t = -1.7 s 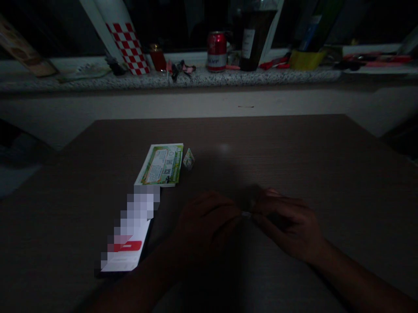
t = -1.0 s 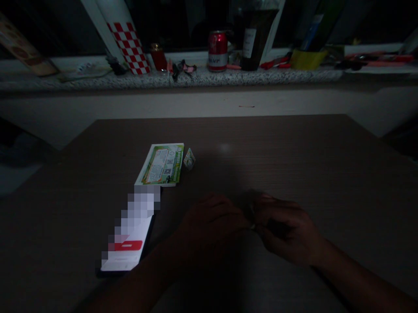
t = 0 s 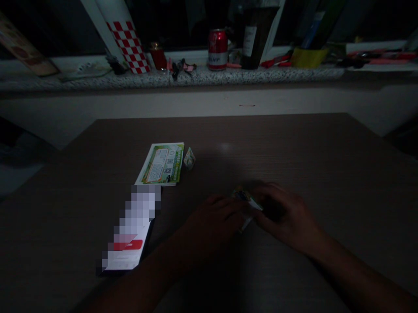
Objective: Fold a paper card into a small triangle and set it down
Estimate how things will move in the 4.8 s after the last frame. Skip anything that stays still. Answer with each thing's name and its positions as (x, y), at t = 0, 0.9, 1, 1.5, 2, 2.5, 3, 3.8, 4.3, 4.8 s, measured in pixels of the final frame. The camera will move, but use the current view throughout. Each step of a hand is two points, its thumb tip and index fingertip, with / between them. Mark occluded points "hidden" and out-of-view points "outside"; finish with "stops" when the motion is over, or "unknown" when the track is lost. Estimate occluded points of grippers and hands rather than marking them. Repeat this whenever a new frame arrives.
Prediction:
folded printed paper card: (247, 207) (241, 212) stops
left hand: (238, 228)/(251, 219) (230, 231)/(245, 232) (232, 230)/(241, 230) (233, 211)/(229, 214) (235, 208)/(232, 210) (229, 207)/(227, 211) (230, 207)/(228, 208) (230, 207)/(228, 207) (232, 208)/(228, 207) (236, 211)/(228, 208)
right hand: (254, 211)/(250, 198) (250, 221)/(242, 213) (250, 222)/(242, 216) (251, 221)/(243, 217) (245, 217)/(243, 217) (245, 217)/(243, 217) (246, 218)/(244, 217) (250, 220)/(239, 209) (242, 217)/(235, 208) (245, 219)/(235, 206)

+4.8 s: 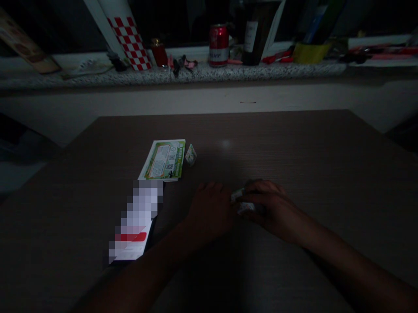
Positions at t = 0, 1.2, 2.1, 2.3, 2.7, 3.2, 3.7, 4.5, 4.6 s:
folded printed paper card: (241, 203) (241, 204) (248, 202) (249, 202) (251, 205) (249, 199) stops
left hand: (237, 205)/(229, 203) (233, 213)/(233, 206) (242, 211)/(244, 211) (245, 214)/(248, 216) (249, 213)/(245, 216) (226, 196)/(225, 199) (235, 203)/(237, 199) (243, 212)/(242, 221) (241, 213)/(242, 221)
right hand: (245, 212)/(235, 200) (251, 215)/(239, 208) (258, 214)/(258, 214) (254, 218)/(255, 217) (253, 220)/(255, 221) (270, 209)/(271, 215) (269, 206)/(267, 211) (255, 212)/(257, 215) (258, 209)/(261, 212)

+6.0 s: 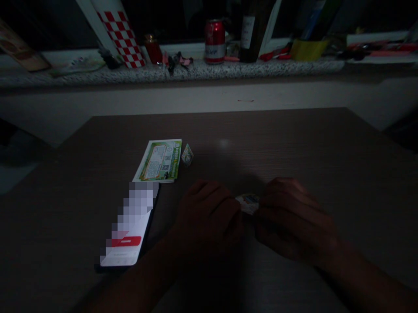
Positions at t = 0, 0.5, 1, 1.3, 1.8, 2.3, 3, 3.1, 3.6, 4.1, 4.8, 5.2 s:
folded printed paper card: (248, 203) (249, 205) (251, 210) (251, 208) (250, 214) (235, 215) (231, 213) (231, 213) (232, 212) (229, 213) (226, 218) (227, 225)
left hand: (237, 209)/(236, 213) (237, 214)/(235, 218) (238, 211)/(236, 215) (227, 201)/(225, 203) (243, 219)/(247, 213) (243, 206)/(234, 203) (240, 206)/(234, 199) (240, 207)/(235, 200) (230, 204)/(230, 198) (227, 205)/(223, 190) (218, 199)/(220, 192) (227, 209)/(230, 209)
right hand: (256, 219)/(258, 220) (258, 219)/(258, 221) (255, 224)/(257, 227) (263, 223)/(264, 229) (259, 217)/(256, 219) (246, 211)/(253, 214) (255, 210)/(242, 210) (251, 214)/(239, 209) (252, 211)/(239, 210) (241, 236)/(232, 213) (237, 241)/(234, 229) (238, 244)/(235, 233)

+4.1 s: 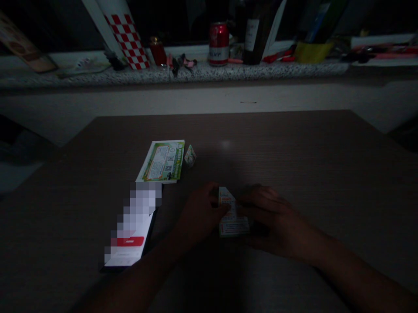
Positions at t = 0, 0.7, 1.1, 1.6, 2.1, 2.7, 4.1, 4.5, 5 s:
folded printed paper card: (232, 215) (229, 220) (230, 227) (231, 228) (232, 230) (231, 226) (232, 210) stops
left hand: (231, 207)/(226, 191) (221, 200)/(223, 193) (230, 211)/(233, 211) (232, 214)/(234, 215) (232, 216)/(235, 217) (223, 210)/(227, 206) (225, 219)/(221, 203) (218, 207)/(215, 211) (227, 220)/(225, 209)
right hand: (244, 238)/(236, 215) (240, 244)/(237, 232) (241, 246)/(239, 235) (243, 246)/(242, 241) (245, 245)/(244, 240) (246, 241)/(237, 235) (238, 213)/(228, 195) (235, 212)/(232, 189) (236, 211)/(233, 190)

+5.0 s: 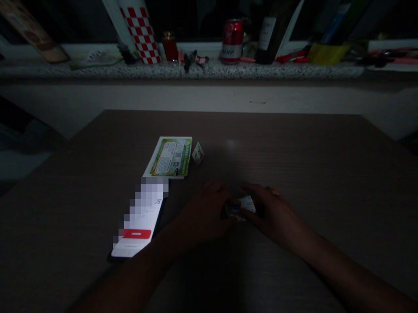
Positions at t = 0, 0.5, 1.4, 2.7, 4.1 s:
folded printed paper card: (240, 208) (243, 206) (251, 204) (257, 207) (260, 208)
left hand: (235, 218)/(233, 207) (236, 218)/(238, 210) (244, 213)/(243, 214) (255, 220)/(254, 223) (249, 215)/(254, 210)
right hand: (244, 210)/(241, 189) (256, 215)/(248, 208) (260, 214)/(254, 209) (268, 223)/(264, 230) (274, 218)/(275, 222)

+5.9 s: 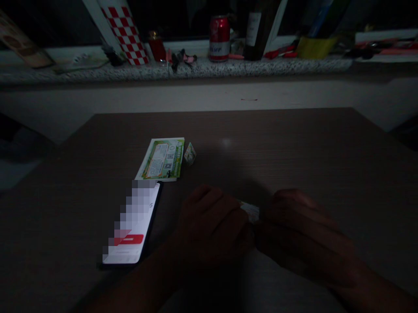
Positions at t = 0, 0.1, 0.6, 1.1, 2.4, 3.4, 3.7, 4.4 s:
folded printed paper card: (250, 211) (250, 208) (246, 205) (249, 205) (246, 208) (255, 212) (256, 207) (255, 200)
left hand: (245, 217)/(240, 226) (241, 214)/(238, 222) (225, 201)/(222, 204) (238, 215)/(244, 211) (235, 216)/(240, 215) (242, 221)/(249, 218) (241, 220)/(246, 219) (242, 207)/(241, 207)

